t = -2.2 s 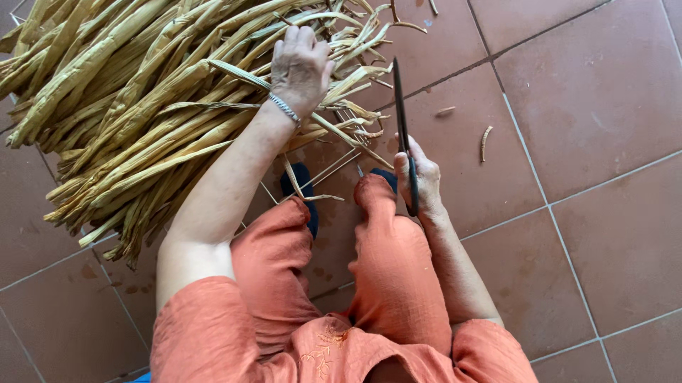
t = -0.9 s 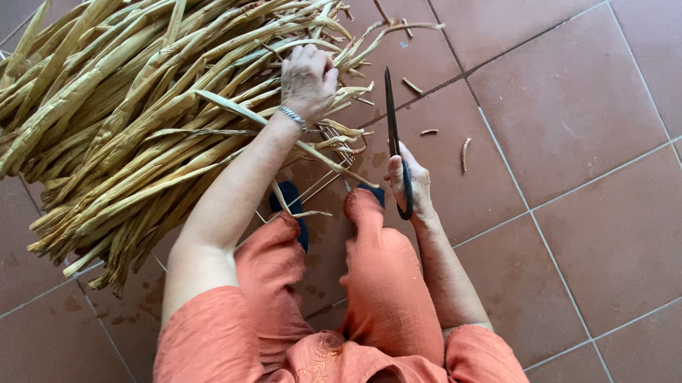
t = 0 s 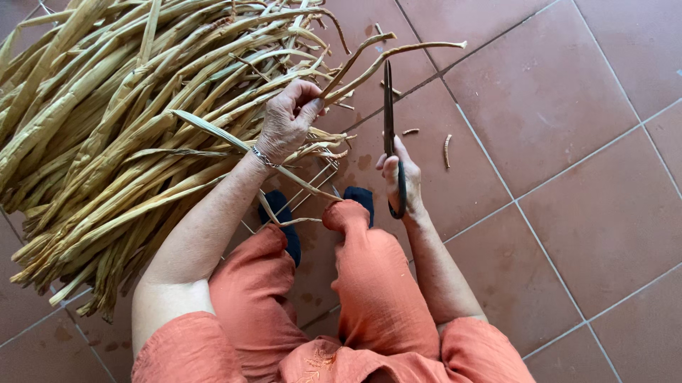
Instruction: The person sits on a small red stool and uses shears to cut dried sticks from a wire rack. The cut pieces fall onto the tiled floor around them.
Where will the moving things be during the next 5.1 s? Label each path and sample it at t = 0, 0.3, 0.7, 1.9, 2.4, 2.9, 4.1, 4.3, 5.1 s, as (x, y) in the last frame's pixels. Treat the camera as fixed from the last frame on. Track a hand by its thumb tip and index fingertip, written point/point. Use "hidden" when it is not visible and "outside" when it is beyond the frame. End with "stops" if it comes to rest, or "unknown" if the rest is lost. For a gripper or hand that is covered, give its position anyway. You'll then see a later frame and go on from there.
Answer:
black-handled metal shears: (391, 144) (393, 138) (392, 133) (369, 153) (387, 140) (387, 142) (396, 197) (391, 197) (398, 198)
left hand: (321, 101)/(321, 97) (322, 104)/(321, 101) (323, 107)/(323, 102) (291, 63)/(292, 63) (286, 79)/(285, 77) (287, 80)/(286, 78) (317, 127)/(317, 123) (319, 128)/(319, 120) (343, 121)/(343, 117)
right hand: (389, 158)/(391, 130) (393, 151)/(384, 138) (385, 155)/(395, 123) (377, 164)/(362, 145) (404, 151)/(374, 136) (411, 149)/(370, 140) (397, 207)/(393, 192) (391, 203)/(385, 195) (398, 207)/(393, 194)

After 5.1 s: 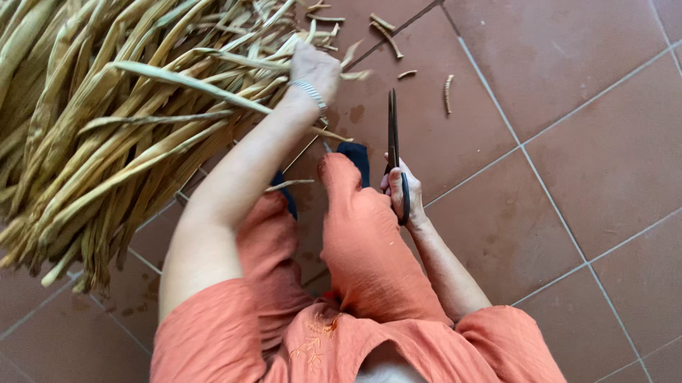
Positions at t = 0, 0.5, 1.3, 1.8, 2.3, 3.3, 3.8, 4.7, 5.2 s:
black-handled metal shears: (394, 160) (417, 135) (441, 114) (446, 122) (365, 154) (439, 85) (443, 86) (399, 125) (368, 115)
left hand: (328, 73)/(327, 67) (335, 88)/(338, 74) (328, 96)/(340, 83) (345, 132)/(346, 108) (314, 53)/(299, 37) (319, 61)/(318, 47) (319, 64)/(319, 45) (305, 36)/(303, 34) (311, 46)/(303, 32)
right hand: (394, 171)/(388, 155) (423, 152)/(416, 120) (429, 131)/(447, 102) (444, 132)/(434, 114) (359, 164)/(364, 143) (447, 100)/(429, 79) (449, 102)/(433, 84) (396, 146)/(401, 112) (371, 131)/(367, 111)

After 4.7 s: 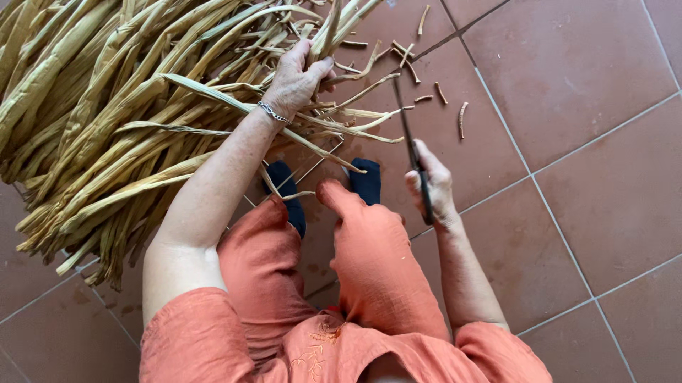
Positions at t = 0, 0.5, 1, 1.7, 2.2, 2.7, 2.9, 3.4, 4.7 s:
black-handled metal shears: (412, 151) (383, 139) (415, 142) (425, 142) (389, 141) (381, 125) (367, 100) (366, 98) (461, 95)
large pile of dried stalks: (133, 112) (133, 112) (133, 112) (133, 112) (133, 112) (133, 112) (133, 112) (133, 112) (169, 119)
left hand: (330, 61)/(328, 59) (335, 71)/(329, 57) (331, 66)/(328, 53) (358, 100)/(354, 76) (300, 38)/(296, 39) (297, 33)/(294, 37) (318, 29)/(309, 36) (317, 50)/(315, 43) (277, 159)/(252, 113)
right hand: (408, 171)/(415, 139) (385, 155)/(382, 135) (411, 157)/(405, 143) (423, 153)/(409, 142) (389, 147)/(384, 147) (368, 152)/(388, 113) (349, 132)/(383, 83) (377, 113)/(361, 99) (486, 108)/(438, 93)

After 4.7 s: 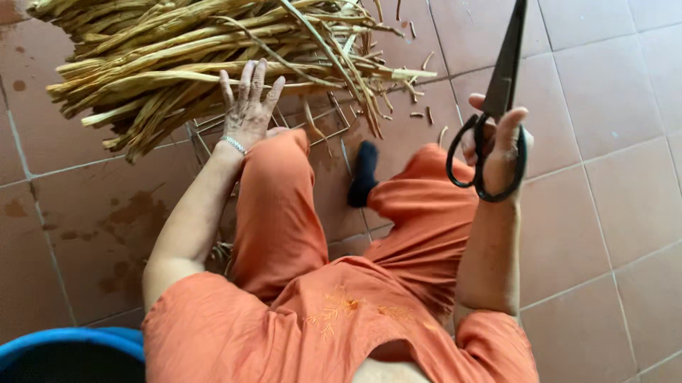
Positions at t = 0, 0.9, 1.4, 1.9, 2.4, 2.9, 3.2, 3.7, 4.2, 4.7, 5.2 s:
black-handled metal shears: (498, 104) (432, 178) (384, 192) (375, 189) (362, 178) (360, 183) (357, 181) (406, 188) (383, 186) (378, 180) (389, 175)
large pile of dried stalks: (208, 48) (190, 104) stops
left hand: (285, 132)/(281, 79) (210, 180)/(215, 178) (303, 137)/(310, 122) (325, 114)/(323, 112) (328, 127)/(330, 121) (327, 121)/(327, 123) (338, 137)/(338, 132) (343, 134)/(343, 127) (337, 114)/(339, 114) (344, 121)/(340, 115) (353, 142)/(343, 131)
right hand: (522, 113)/(472, 102) (439, 188)/(416, 173) (388, 208)/(374, 186) (377, 210)/(368, 188) (366, 190)/(353, 181) (360, 197)/(358, 179) (356, 193)/(354, 181) (415, 194)/(390, 188) (382, 202)/(379, 183) (374, 193)/(378, 175) (391, 184)/(378, 174)

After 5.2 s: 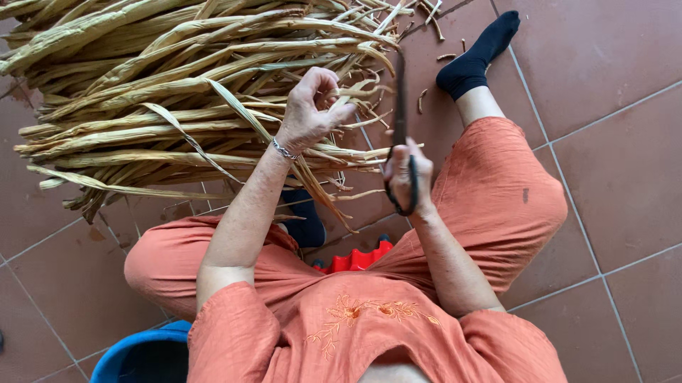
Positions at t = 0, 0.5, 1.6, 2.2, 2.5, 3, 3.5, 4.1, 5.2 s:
black-handled metal shears: (400, 133) (387, 160) (400, 154) (389, 176) (396, 162) (401, 161) (385, 171) (378, 156) (399, 151)
left hand: (349, 102)/(334, 93) (318, 85)/(320, 71) (309, 119)/(325, 122) (348, 116)/(344, 116) (359, 128)/(356, 122) (346, 134)/(343, 130) (345, 96)/(341, 90) (351, 100)/(343, 95) (317, 112)/(324, 105)
right hand: (400, 146)/(389, 131) (392, 180)/(381, 150) (411, 159)/(386, 157) (403, 170)/(376, 178) (401, 172)/(386, 160) (407, 167)/(386, 168) (387, 178)/(374, 178) (379, 168)/(369, 155) (407, 184)/(388, 149)

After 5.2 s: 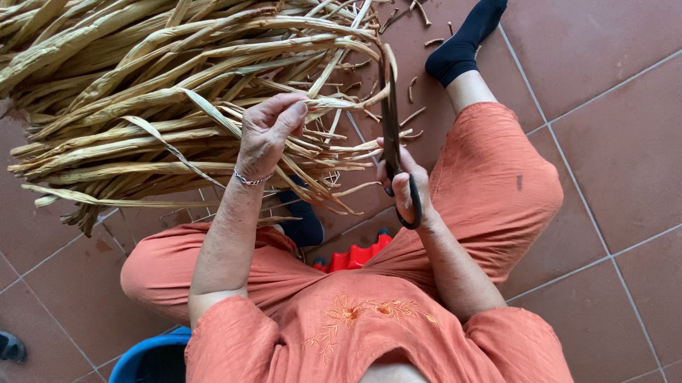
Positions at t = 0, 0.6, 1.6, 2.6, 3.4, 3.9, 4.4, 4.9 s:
black-handled metal shears: (391, 144) (384, 159) (376, 166) (380, 170) (426, 144) (435, 136) (421, 106) (411, 93)
left hand: (300, 109)/(308, 99) (351, 143)/(355, 134) (321, 104)/(322, 99) (348, 81)/(336, 79) (380, 51)/(374, 44) (353, 31)/(360, 18) (356, 29)/(352, 15) (372, 40)/(368, 24)
right hand: (401, 180)/(381, 140) (382, 162)/(376, 174) (379, 180)/(370, 164) (392, 157)/(368, 171) (432, 157)/(412, 131) (434, 161)/(430, 109) (405, 130)/(429, 82) (395, 117)/(422, 77)

